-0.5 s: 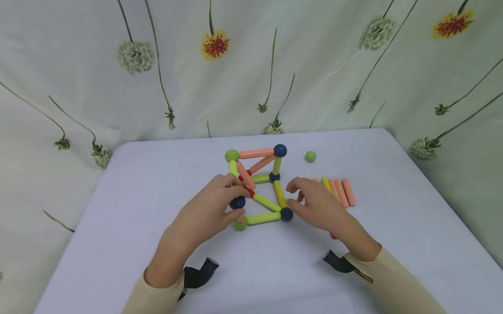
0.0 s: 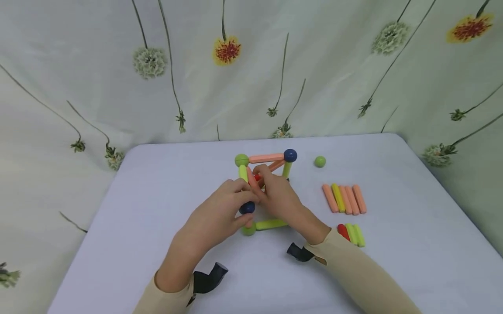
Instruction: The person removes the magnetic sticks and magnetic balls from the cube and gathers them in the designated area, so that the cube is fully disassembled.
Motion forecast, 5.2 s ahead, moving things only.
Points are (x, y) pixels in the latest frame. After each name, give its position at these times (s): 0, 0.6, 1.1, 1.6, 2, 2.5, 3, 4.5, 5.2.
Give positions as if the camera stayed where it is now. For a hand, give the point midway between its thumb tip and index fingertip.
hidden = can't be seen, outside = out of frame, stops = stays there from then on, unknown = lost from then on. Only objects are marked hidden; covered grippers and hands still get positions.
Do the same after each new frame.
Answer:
magnetic stick-and-ball cube frame: (266, 191) (268, 192) (269, 191) (269, 190) (269, 190) (269, 191) (269, 190) (251, 203) (253, 205)
long pink magnetic stick: (254, 182) (287, 189) (356, 187) (363, 195) stops
dark blue magnetic ball: (247, 208) (247, 206) (247, 206) (248, 206) (248, 205) (248, 206) (247, 204) (283, 202) (286, 207)
long lime green magnetic stick: (243, 174) (243, 174) (243, 174) (243, 174) (243, 174) (243, 174) (246, 181) (254, 203) (256, 208)
green magnetic ball: (241, 160) (241, 160) (241, 160) (241, 160) (241, 160) (241, 160) (241, 160) (224, 206) (228, 211)
left hand: (246, 213) (246, 212) (246, 211) (247, 211) (247, 211) (247, 210) (235, 180) (225, 207) (228, 212)
right hand: (242, 180) (278, 191) (345, 187) (352, 194) (350, 193) (335, 188) (247, 209) (262, 204) (264, 210)

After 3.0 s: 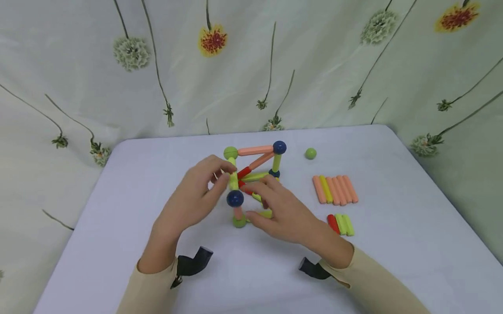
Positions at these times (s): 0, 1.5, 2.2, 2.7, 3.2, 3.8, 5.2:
magnetic stick-and-ball cube frame: (257, 184) (240, 197) (241, 199) stops
dark blue magnetic ball: (235, 198) (271, 196) (274, 200) (274, 201) (277, 200) (285, 194) (323, 154)
long lime green magnetic stick: (233, 175) (242, 197) (245, 202) stops
green magnetic ball: (230, 154) (212, 201) (216, 205) stops
left hand: (222, 175) (213, 202) (216, 207) stops
right hand: (235, 204) (250, 198) (253, 204) (254, 206) (258, 206) (264, 200) (311, 157)

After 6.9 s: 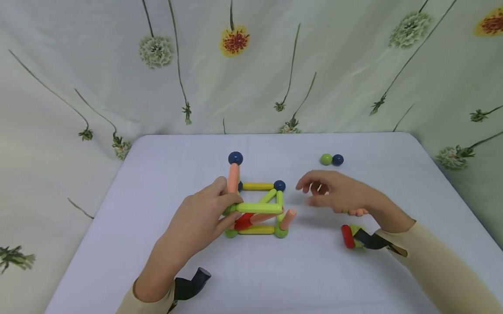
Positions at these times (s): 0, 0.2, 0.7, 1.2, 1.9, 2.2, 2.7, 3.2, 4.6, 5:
long pink magnetic stick: (288, 219) (289, 218) (304, 240) (333, 203) (377, 194) (378, 199) stops
long pink magnetic stick: (264, 216) (264, 216) (264, 216) (264, 216) (264, 216) (264, 216) (264, 216) (269, 220) (396, 195) (388, 197)
right hand: (294, 192) (282, 217) (294, 244) (328, 208) (366, 196) (363, 193) (286, 207) (270, 216) (385, 196) (373, 201)

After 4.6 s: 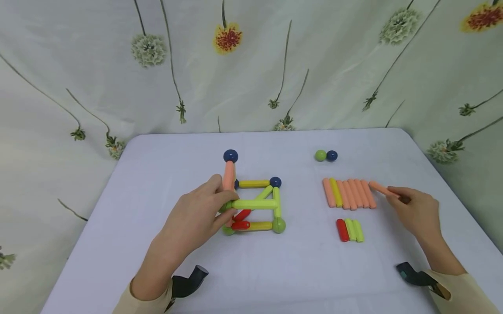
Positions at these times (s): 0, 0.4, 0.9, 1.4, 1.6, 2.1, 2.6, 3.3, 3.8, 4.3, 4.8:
long pink magnetic stick: (384, 190) (374, 193) (368, 196) stops
long lime green magnetic stick: (255, 204) (255, 204) (255, 204) (255, 204) (254, 205) (253, 209) (256, 212) (277, 207) (340, 206) (378, 195) (380, 193)
right hand: (377, 191) (366, 196) (354, 195) (281, 196) (261, 198) (248, 213) (249, 215) (272, 209) (334, 207) (372, 197) (374, 198)

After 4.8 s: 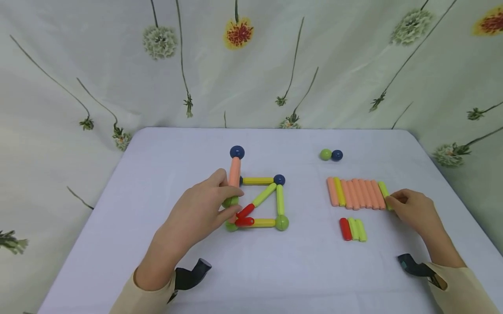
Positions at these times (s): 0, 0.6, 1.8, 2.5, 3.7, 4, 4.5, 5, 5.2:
short red magnetic stick: (245, 222) (245, 222) (245, 222) (244, 233) (371, 220) (368, 227) stops
left hand: (230, 204) (230, 204) (228, 204) (228, 204) (234, 208) (235, 208) (233, 207) (229, 201) (222, 190)
right hand: (378, 198) (366, 196) (246, 218) (235, 233) (367, 224) (362, 234) (352, 220) (270, 211) (233, 212)

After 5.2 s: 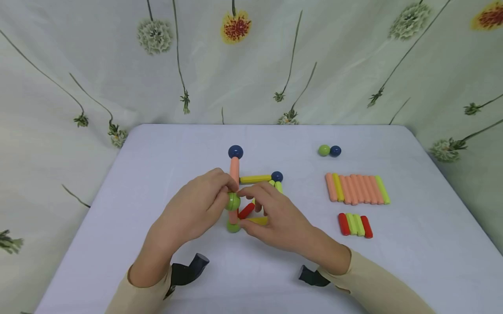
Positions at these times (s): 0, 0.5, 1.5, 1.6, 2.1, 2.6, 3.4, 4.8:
green magnetic ball: (232, 201) (235, 202) (282, 190) (287, 192) (287, 194) (288, 195) (296, 195) (352, 150)
left hand: (221, 188) (229, 146) (222, 193) (227, 198) (232, 200) stops
right hand: (232, 209) (224, 203) (261, 192) (264, 195) (266, 198) (267, 199) (275, 199) (337, 150)

